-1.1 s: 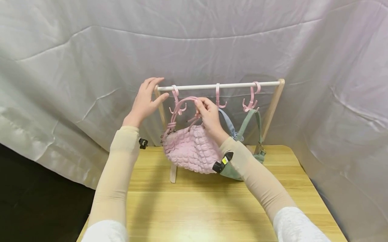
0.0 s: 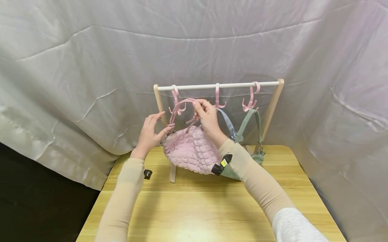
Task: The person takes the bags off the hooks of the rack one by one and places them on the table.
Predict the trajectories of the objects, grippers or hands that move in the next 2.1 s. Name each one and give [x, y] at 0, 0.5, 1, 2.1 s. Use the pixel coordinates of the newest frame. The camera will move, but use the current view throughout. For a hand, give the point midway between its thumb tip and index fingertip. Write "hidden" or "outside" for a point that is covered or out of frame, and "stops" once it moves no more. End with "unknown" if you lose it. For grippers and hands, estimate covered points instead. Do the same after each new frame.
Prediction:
pink quilted handbag: [192, 150] [191, 151] [190, 152] [180, 155]
left hand: [169, 120] [172, 126] [172, 131] [153, 124]
right hand: [194, 103] [190, 106] [189, 108] [189, 117]

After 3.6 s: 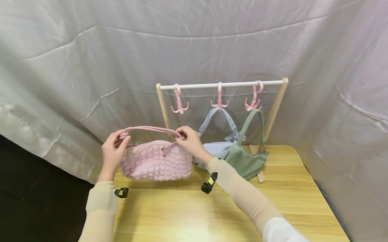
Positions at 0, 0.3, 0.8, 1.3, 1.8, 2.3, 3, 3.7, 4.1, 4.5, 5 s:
pink quilted handbag: [157, 161] [153, 164] [147, 173] [141, 181] [136, 190] [132, 197] [134, 198] [138, 195] [140, 192] [142, 191] [144, 191]
left hand: [128, 134] [124, 139] [117, 147] [110, 156] [103, 164] [97, 171] [103, 171] [113, 164] [116, 162] [121, 159] [125, 157]
right hand: [177, 136] [174, 140] [168, 148] [161, 158] [155, 167] [149, 174] [151, 175] [160, 170] [165, 168] [166, 167] [168, 166]

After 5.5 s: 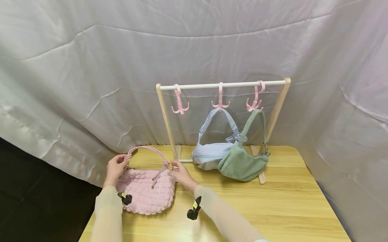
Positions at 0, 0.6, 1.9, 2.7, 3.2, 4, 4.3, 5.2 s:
left hand: [130, 157] [130, 159] [130, 163] [130, 165] [129, 167] [129, 166] [128, 167] [123, 164]
right hand: [170, 167] [169, 166] [171, 169] [172, 170] [175, 172] [180, 173] [183, 172] [185, 169]

